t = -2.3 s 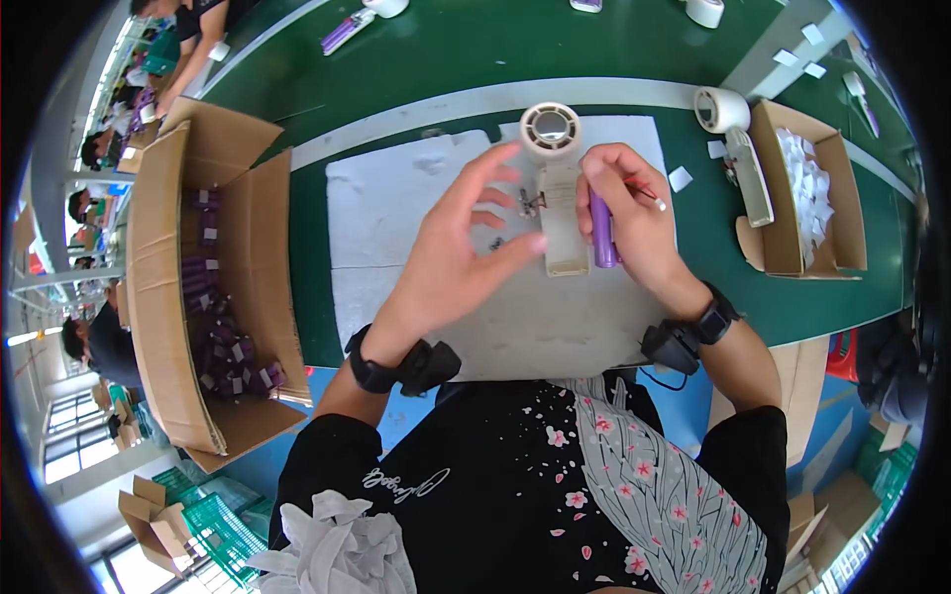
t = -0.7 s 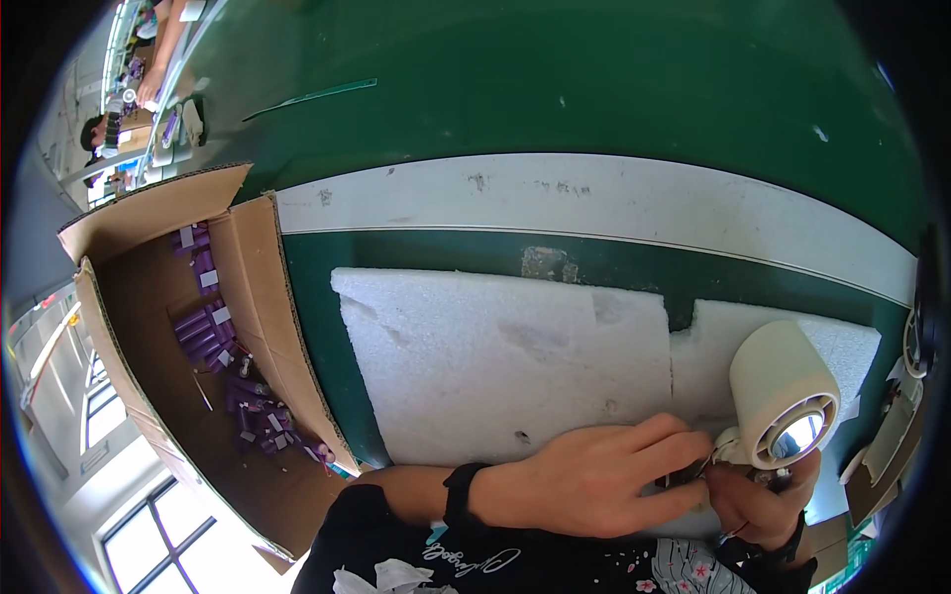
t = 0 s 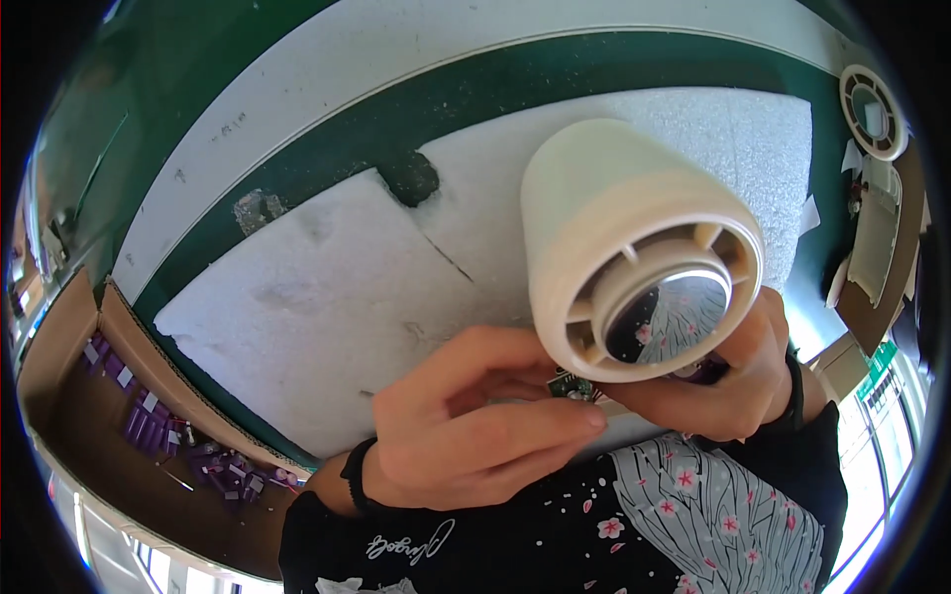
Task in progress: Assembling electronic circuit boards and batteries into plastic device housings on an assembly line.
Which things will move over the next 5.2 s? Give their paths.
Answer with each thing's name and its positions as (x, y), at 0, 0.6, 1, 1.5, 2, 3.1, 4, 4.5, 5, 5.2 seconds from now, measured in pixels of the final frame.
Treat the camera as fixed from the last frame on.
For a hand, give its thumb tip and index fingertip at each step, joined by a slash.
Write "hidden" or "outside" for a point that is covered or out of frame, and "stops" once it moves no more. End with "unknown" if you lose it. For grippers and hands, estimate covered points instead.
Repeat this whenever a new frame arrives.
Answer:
small green circuit board: (574, 388) (555, 367) (555, 370) (556, 448) (540, 481) hidden (567, 332) (527, 316) (526, 334) (522, 336)
purple battery pack: (704, 368) (681, 328) (717, 324) hidden hidden hidden (674, 322) (700, 310) (704, 277) (698, 283)
left hand: (578, 418)/(600, 395) (562, 407)/(592, 412) (553, 401)/(587, 405) (554, 465)/(582, 446) (534, 475)/(547, 480) (538, 475)/(560, 461) (563, 375)/(584, 372) (552, 327)/(570, 302) (569, 341)/(572, 312) (563, 351)/(565, 319)
right hand: (617, 371)/(618, 329) (621, 365)/(615, 357) (631, 363)/(633, 356) (687, 407)/(659, 407) (796, 392)/(725, 400) (712, 464)/(686, 389) (621, 322)/(631, 295) (689, 261)/(672, 223) (621, 290)/(601, 272) (613, 307)/(592, 293)

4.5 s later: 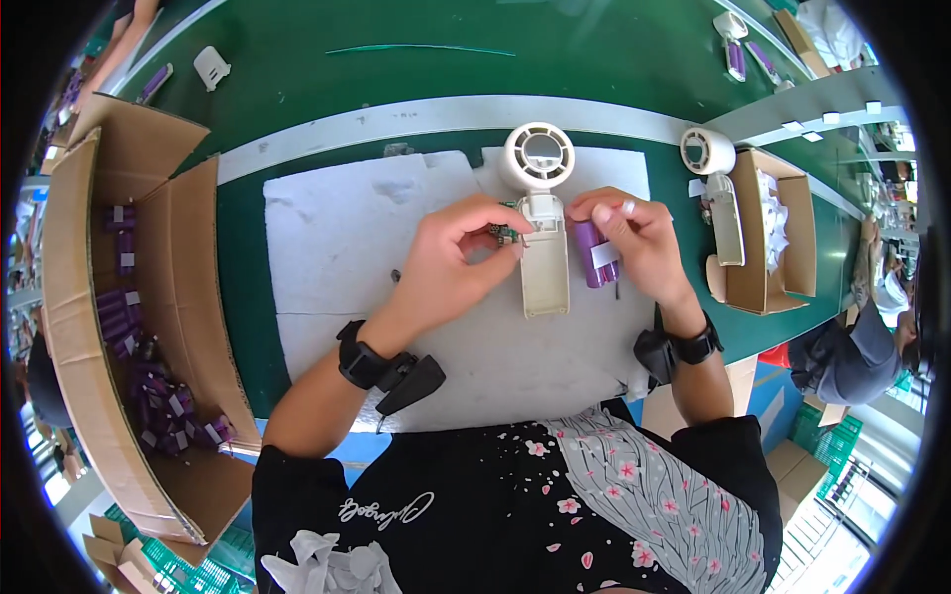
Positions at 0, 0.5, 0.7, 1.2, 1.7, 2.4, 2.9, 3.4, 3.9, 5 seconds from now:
small green circuit board: (507, 232) (505, 240) (504, 236) (504, 237) (516, 243) (539, 291) (514, 281) (543, 286) (543, 282) (539, 241)
purple battery pack: (596, 252) (592, 227) (589, 230) (582, 236) (584, 242) hidden hidden hidden hidden hidden
left hand: (516, 255)/(526, 231) (525, 255)/(527, 241) (522, 251)/(524, 240) (513, 256)/(524, 225) (511, 273)/(520, 237) (507, 307)/(537, 277) (501, 309)/(514, 263) (510, 307)/(525, 269) (515, 305)/(528, 272) (510, 262)/(525, 240)
right hand: (583, 220)/(573, 205) (552, 242)/(541, 224) (548, 249)/(537, 230) (537, 265)/(527, 245) (542, 277)/(534, 259) (540, 308)/(543, 288) (541, 295)/(535, 271) (548, 288)/(553, 262) (548, 290)/(541, 256) (544, 263)/(537, 224)

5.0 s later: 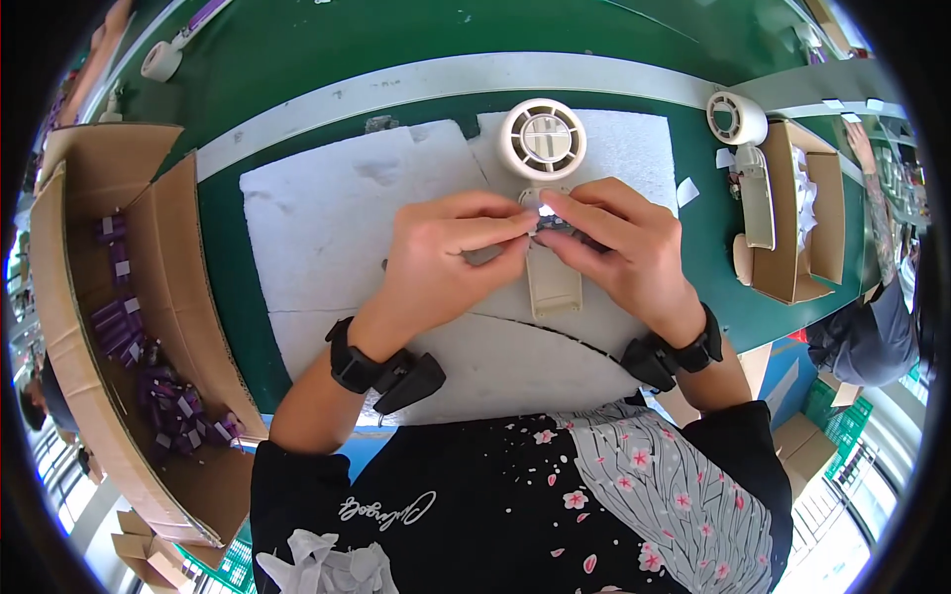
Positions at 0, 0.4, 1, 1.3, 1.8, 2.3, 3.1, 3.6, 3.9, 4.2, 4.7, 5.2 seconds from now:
small green circuit board: (548, 218) (552, 229) (555, 220) (551, 236) (553, 226) (565, 230) (530, 204) (527, 198) (531, 202) (516, 202) stops
purple battery pack: hidden (590, 247) (599, 243) (607, 257) (603, 237) (610, 240) (596, 208) (587, 205) (587, 208) (572, 205) stops
left hand: (516, 242)/(532, 218) (518, 249)/(535, 226) (516, 244)/(535, 219) (527, 261)/(532, 213) (534, 258)/(535, 207) (524, 233)/(555, 211) (511, 223)/(541, 190) (505, 222)/(532, 188) (509, 220)/(536, 187) (500, 222)/(524, 190) stops
right hand: (554, 242)/(545, 200) (558, 249)/(544, 206) (556, 247)/(550, 199) (568, 255)/(558, 216) (566, 234)/(564, 205) (570, 231)/(576, 206) (617, 228)/(616, 199) (602, 226)/(606, 216) (607, 228)/(613, 224) (598, 243)/(607, 243) (594, 237)/(605, 231) (596, 226)/(604, 220)

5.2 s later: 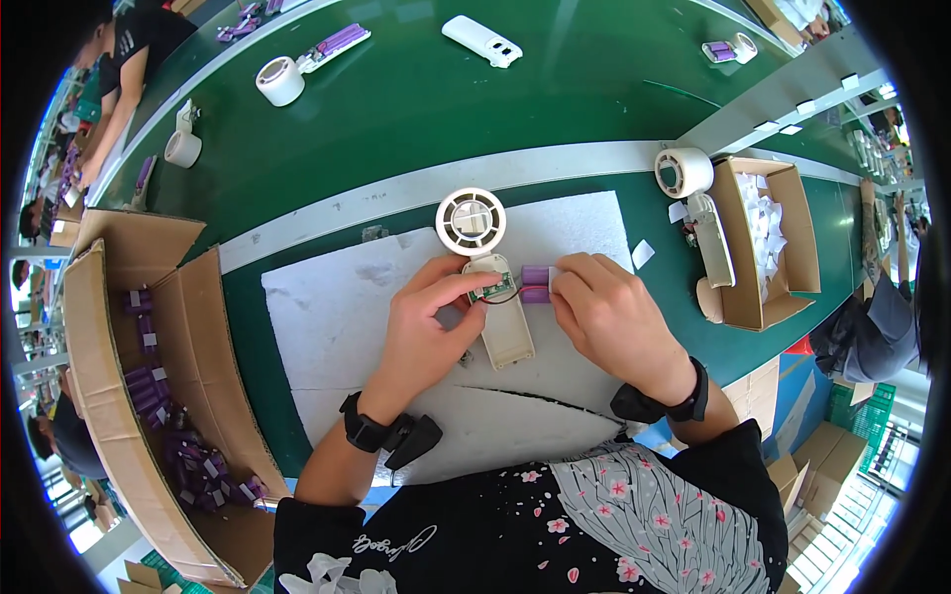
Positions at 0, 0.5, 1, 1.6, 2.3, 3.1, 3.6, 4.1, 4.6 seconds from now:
white handheld fan housing: (484, 266) (484, 266) (484, 266) (484, 266) (484, 266) (484, 266) (483, 270) (491, 271) (589, 32)
purple battery pack: (541, 284) (556, 283) (554, 280) (554, 357) (529, 353) (518, 337) (523, 330) (531, 319) (562, 58)
white adhesive backing paper: (554, 279) (592, 250) (604, 91) hidden hidden hidden hidden hidden hidden
left hand: (477, 306)/(494, 276) (479, 308)/(496, 278) (476, 303)/(494, 272) (479, 309)/(496, 278) (485, 310)/(497, 279) (483, 312)/(501, 279) (488, 334)/(501, 277) (497, 328)/(504, 276) (459, 266)/(426, 195)
right hand: (563, 298)/(568, 292) (607, 260)/(609, 258) (552, 277)/(539, 236) (569, 388)/(508, 307) (545, 398)/(508, 316) (532, 371)/(527, 346) (518, 363)/(511, 321) (525, 362)/(501, 309) (555, 226)/(553, 178)

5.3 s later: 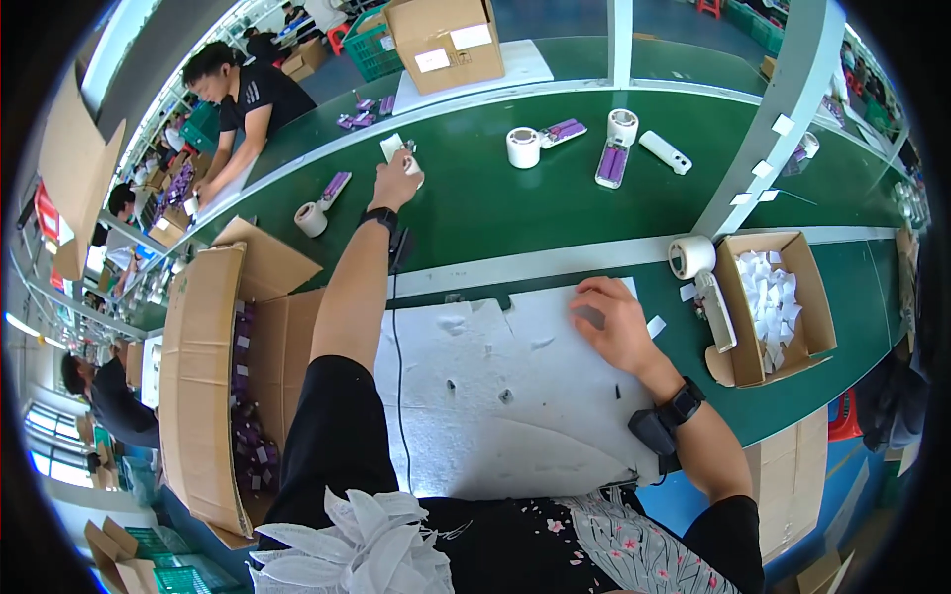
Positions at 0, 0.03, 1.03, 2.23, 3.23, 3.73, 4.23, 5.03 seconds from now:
white handheld fan housing: (400, 156) (400, 159) (537, 344) (554, 339) stops
small green circuit board: hidden hidden (533, 361) (533, 361) (557, 362) (549, 362) (551, 354) (545, 364)
purple battery pack: hidden hidden hidden (616, 340) (588, 382) (600, 367) (599, 367) (591, 374)
left hand: (423, 180)/(406, 147) (424, 179)/(407, 149) (263, 298)/(251, 302) (542, 358)/(536, 339) (533, 374)/(545, 362) (540, 373)/(544, 361) (544, 369)/(543, 362) (535, 377)/(546, 349)
right hand: (579, 321)/(577, 307) (579, 320)/(577, 305) (577, 365)/(558, 331) (580, 354)/(588, 335) (568, 378)/(568, 372) (562, 374)/(570, 357) (563, 364)/(563, 348) (561, 372)/(562, 366)

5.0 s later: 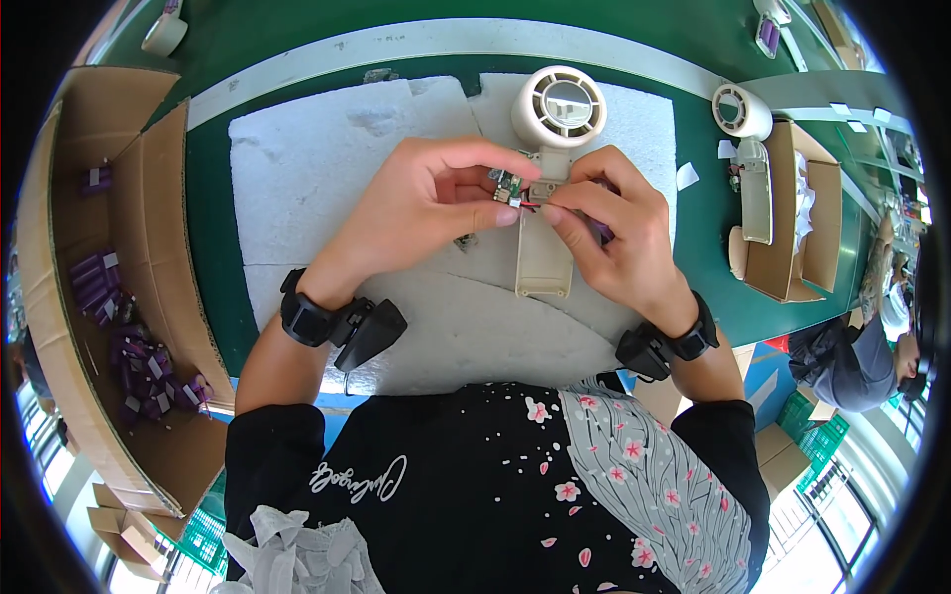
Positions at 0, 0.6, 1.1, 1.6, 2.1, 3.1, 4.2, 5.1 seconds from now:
small green circuit board: (508, 186) (516, 176) (536, 186) (551, 184) (552, 185) (552, 201) (559, 190) (531, 179)
purple battery pack: (600, 226) (596, 226) (593, 215) (596, 214) (596, 213) (601, 227) (623, 222) (592, 184)
left hand: (512, 218)/(531, 173) (509, 208)/(526, 164) (505, 206)/(546, 168) (508, 206)/(533, 171) (507, 199)/(531, 175) (529, 219)/(548, 175) (526, 187)/(557, 176) (512, 190)/(533, 160)
right hand: (550, 212)/(555, 204) (550, 213)/(558, 206) (549, 204)/(555, 167) (546, 207)/(557, 165) (545, 207)/(556, 163) (555, 211)/(563, 185) (592, 237)/(579, 182) (619, 205)/(620, 193)

